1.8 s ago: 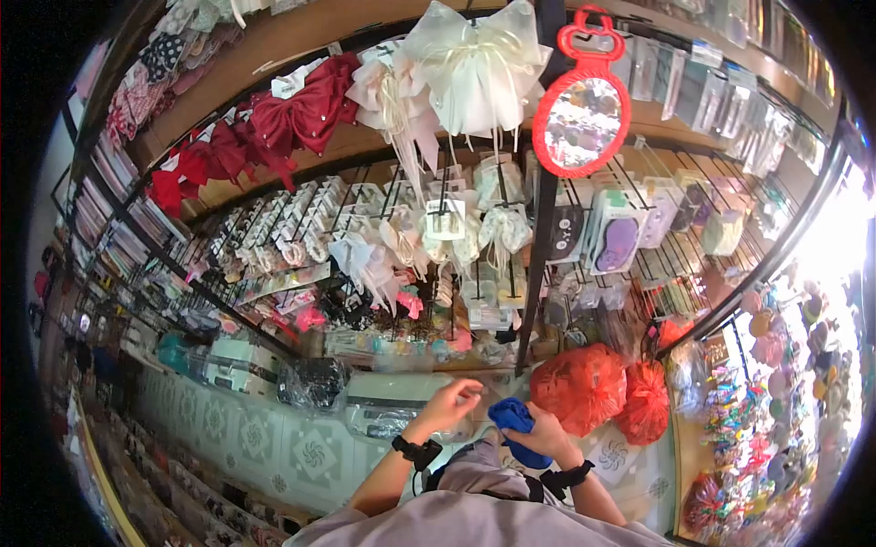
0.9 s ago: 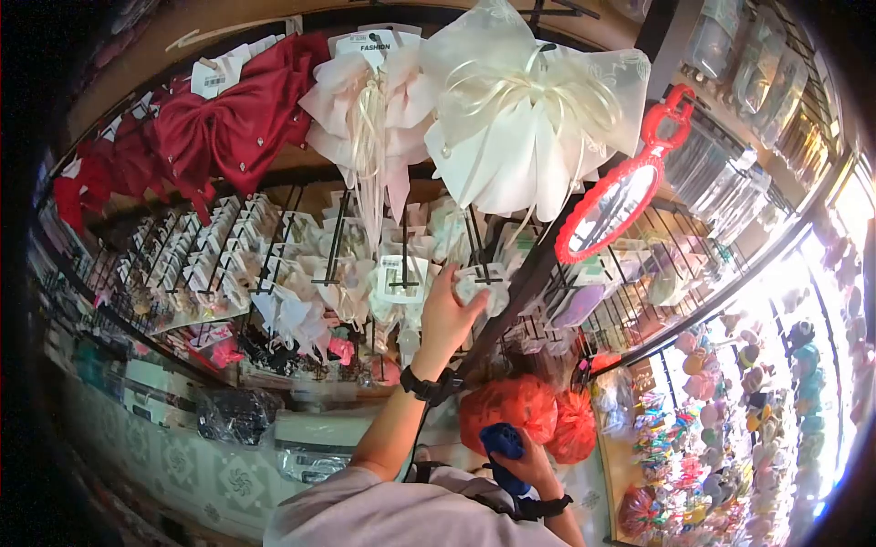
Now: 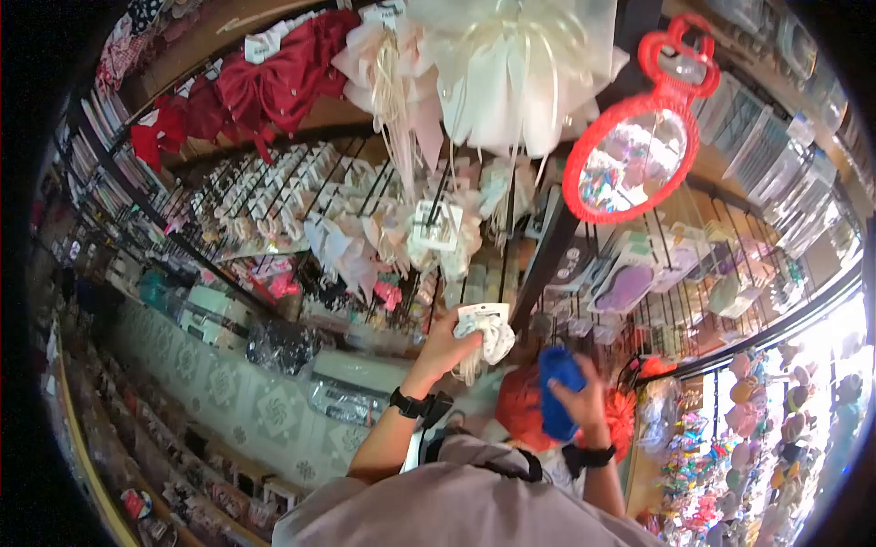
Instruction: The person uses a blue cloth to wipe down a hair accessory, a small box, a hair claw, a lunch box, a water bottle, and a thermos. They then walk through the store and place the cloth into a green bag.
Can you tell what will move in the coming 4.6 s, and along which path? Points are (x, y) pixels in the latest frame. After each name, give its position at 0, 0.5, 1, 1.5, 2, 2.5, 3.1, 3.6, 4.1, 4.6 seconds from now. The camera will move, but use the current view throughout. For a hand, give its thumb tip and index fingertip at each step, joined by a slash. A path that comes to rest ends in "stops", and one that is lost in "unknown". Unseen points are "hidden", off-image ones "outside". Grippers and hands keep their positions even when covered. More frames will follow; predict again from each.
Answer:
blue cloth: (558, 390) (499, 352) (487, 353) (458, 402) (485, 370) (488, 376) (482, 399) (473, 426) (522, 440) (533, 437)
white fabric hair accessory on a card: (485, 334) (494, 391) (477, 386) (424, 372) (426, 386) (426, 381) (429, 385) (457, 369) (502, 275) (505, 269)
left hand: (480, 330)/(480, 311) (487, 373)/(488, 352) (471, 368)/(465, 339) (458, 360)/(464, 335) (445, 368)/(449, 391) (444, 362)/(453, 380) (439, 360)/(455, 348) (450, 339)/(462, 335) (492, 245)/(491, 236) (492, 235)/(491, 223)
right hand: (553, 384)/(569, 359) (526, 364)/(496, 338) (518, 364)/(488, 335) (481, 417)/(462, 378) (489, 375)/(494, 334) (499, 387)/(498, 349) (482, 407)/(483, 371) (483, 437)/(472, 397) (520, 448)/(526, 412) (530, 446)/(542, 412)

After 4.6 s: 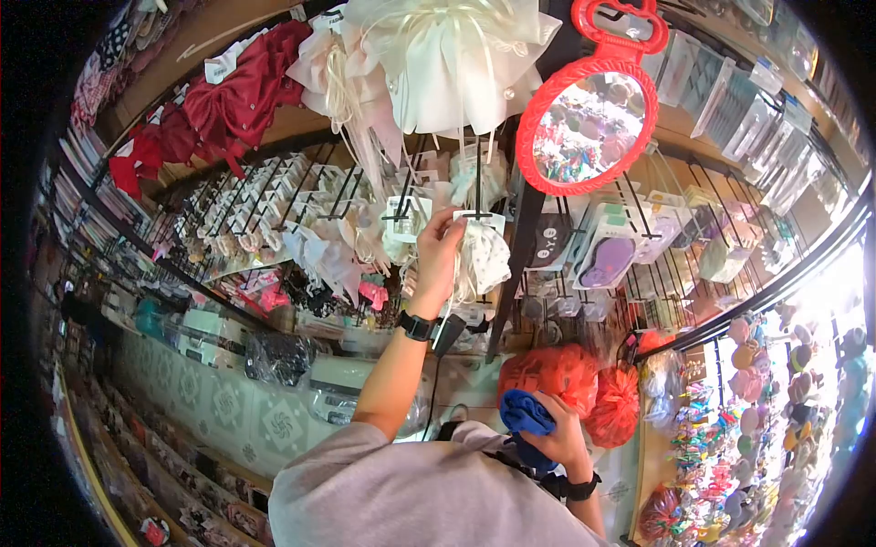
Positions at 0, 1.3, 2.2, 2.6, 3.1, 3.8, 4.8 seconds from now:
blue cloth: (527, 421) (514, 447) outside outside (306, 535) (214, 499) (148, 433)
white fabric hair accessory on a card: (480, 254) (482, 222) hidden hidden hidden hidden hidden
left hand: (462, 221)/(460, 210) (449, 400)/(444, 385) (326, 540)/(316, 533) outside (309, 533)/(306, 531) (215, 508)/(216, 505) (130, 491)/(131, 483)
right hand: (524, 430)/(533, 394) (515, 457)/(505, 427) outside outside (309, 530)/(297, 535) (215, 495)/(210, 500) (149, 430)/(146, 435)

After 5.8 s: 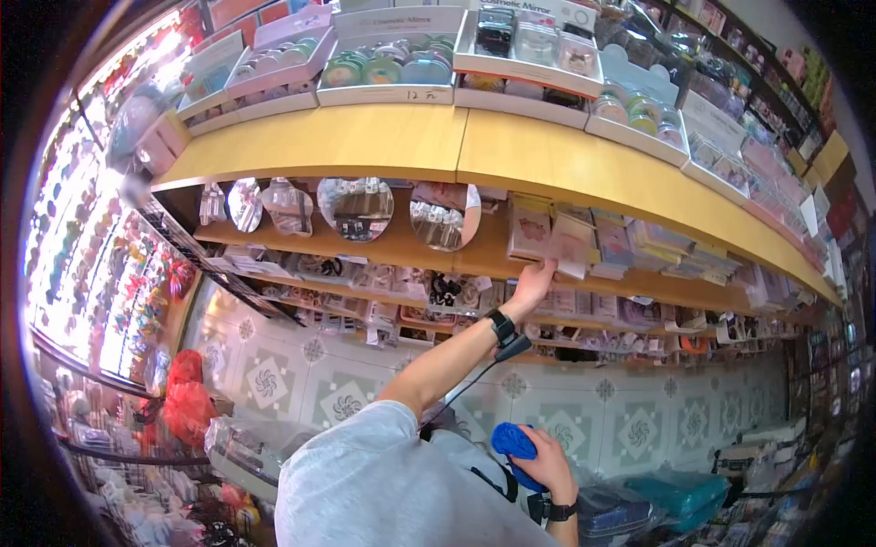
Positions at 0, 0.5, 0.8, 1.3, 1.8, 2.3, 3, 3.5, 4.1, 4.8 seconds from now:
blue cloth: (516, 447) (490, 428) (527, 431) (518, 416) (531, 418) (494, 425) (420, 410) (402, 405) (458, 407) (526, 384)
small flat box with yellow flap: (571, 246) (586, 314) (575, 314) (549, 362) (601, 376) (505, 375) (403, 399) (383, 402) (445, 382) (535, 344)
left hand: (554, 260)/(554, 279) (557, 319)/(553, 341) (543, 329)/(543, 346) (517, 369)/(514, 384) (567, 376)/(559, 390) (481, 385)/(490, 375) (401, 398)/(424, 390) (377, 405)/(407, 388) (433, 382)/(453, 372) (519, 345)/(535, 350)
right hand: (515, 459)/(521, 428) (486, 432)/(500, 404) (522, 426)/(544, 409) (552, 387)/(553, 376) (587, 398)/(574, 383) (516, 397)/(525, 377) (426, 423)/(424, 394) (402, 411)/(400, 383) (451, 407)/(467, 380) (519, 387)/(545, 366)

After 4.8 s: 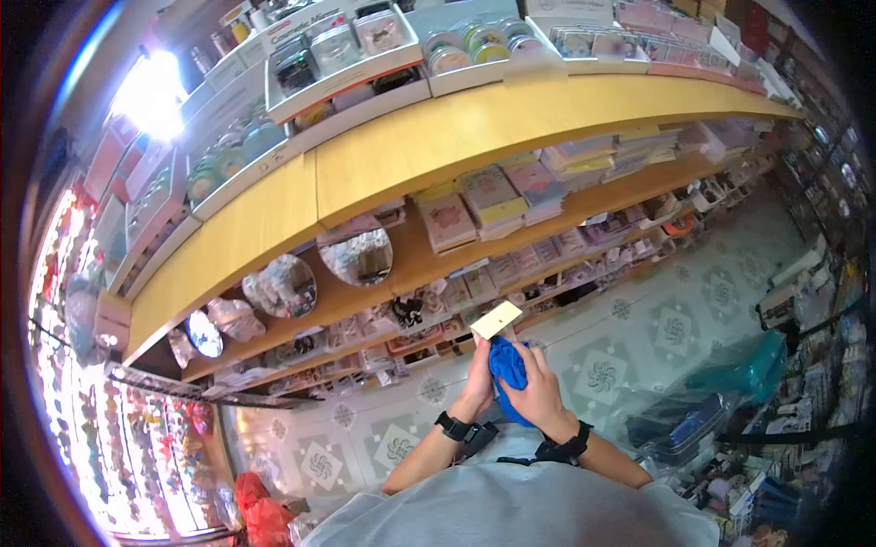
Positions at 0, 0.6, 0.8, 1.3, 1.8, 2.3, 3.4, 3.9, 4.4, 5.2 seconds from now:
blue cloth: (508, 372) (527, 311) (565, 277) (583, 319) (560, 291) (562, 353) (652, 330) (713, 316) (756, 264) (788, 232)
small flat box with yellow flap: (495, 330) (508, 287) (530, 277) (518, 295) (530, 317) (475, 239) (489, 201) (500, 200) (500, 200) hidden
left hand: (485, 336)/(507, 330) (490, 290)/(519, 286) (528, 290)/(546, 283) (502, 275)/(519, 277) (522, 279)/(532, 271) (454, 224)/(444, 214) (518, 217)/(501, 188) (669, 233)/(666, 225) (726, 232)/(724, 226) (696, 187)/(685, 182)
right hand: (503, 377)/(517, 345) (528, 322)/(536, 281) (561, 285)/(575, 245) (578, 310)/(574, 285) (548, 292)/(568, 257) (549, 345)/(554, 313) (646, 323)/(647, 299) (710, 307)/(709, 293) (755, 262)/(757, 255) (787, 231)/(787, 224)

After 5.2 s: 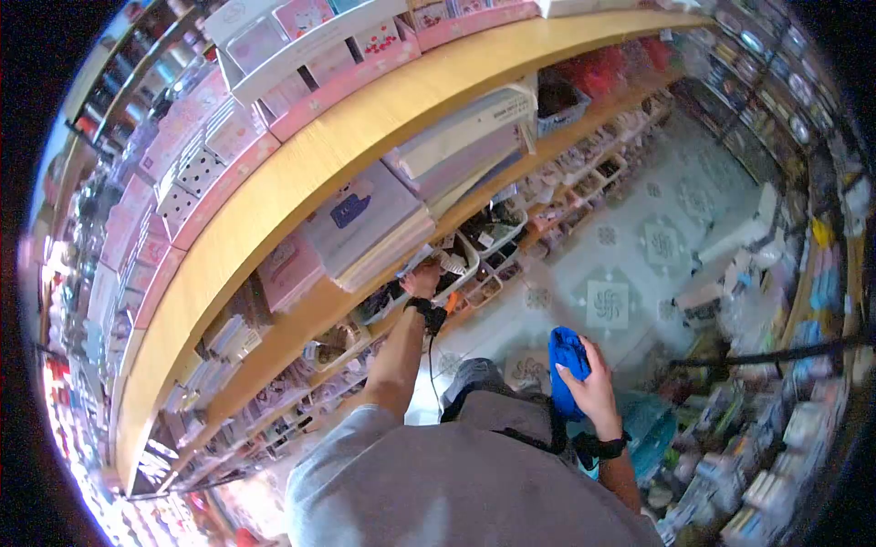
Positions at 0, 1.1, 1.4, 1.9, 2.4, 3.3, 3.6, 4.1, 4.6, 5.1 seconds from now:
blue cloth: (568, 366) (493, 268) (521, 265) (549, 276) (554, 269) (552, 278) (554, 262) (551, 292) (565, 290) (570, 273)
cream hair claw: hidden (489, 298) (493, 288) (505, 284) (518, 293) (517, 273) (533, 282) (531, 284) (542, 278) (546, 262)
left hand: (433, 257)/(416, 253) (467, 268)/(474, 262) (471, 265)/(489, 268) (485, 258)/(501, 263) (508, 269)/(517, 269) (502, 247)/(507, 250) (516, 254)/(525, 258) (501, 258)/(507, 263) (518, 265)/(524, 269) (543, 265)/(529, 246)
right hand: (561, 367)/(580, 337) (493, 279)/(485, 244) (530, 275)/(512, 237) (557, 287)/(537, 249) (560, 281)/(544, 240) (542, 275)/(534, 250) (546, 249)/(534, 236) (541, 285)/(527, 272) (556, 282)/(544, 271) (561, 271)/(555, 255)

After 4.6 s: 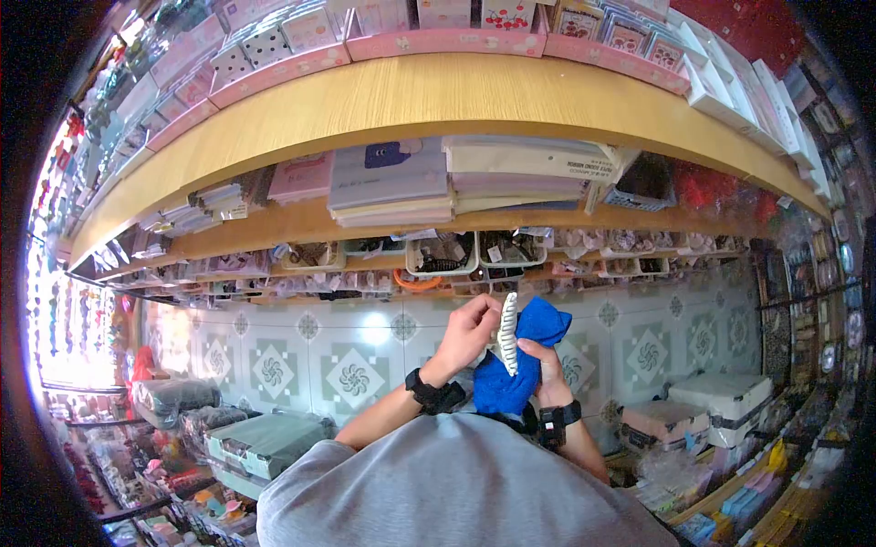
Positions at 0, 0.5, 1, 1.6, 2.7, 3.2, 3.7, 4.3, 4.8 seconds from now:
blue cloth: (523, 356) (536, 346) (523, 337) (490, 340) (475, 330) (509, 359) (513, 364) (548, 367) (664, 388)
cream hair claw: (508, 334) (519, 326) (497, 289) (462, 285) (468, 280) (460, 299) hidden hidden hidden
left hand: (496, 309)/(499, 314) (515, 327)/(516, 301) (507, 299)/(506, 282) (447, 273)/(473, 262) (450, 270)/(484, 267) (449, 284)/(464, 285) (443, 235)/(437, 232) (458, 256)/(453, 248) (651, 410)/(671, 370)
right hand: (519, 344)/(518, 325) (529, 340)/(536, 321) (506, 344)/(525, 308) (493, 359)/(500, 312) (476, 353)/(485, 305) (510, 371)/(522, 333) (512, 377)/(530, 341) (542, 383)/(565, 348) (672, 388)/(678, 373)

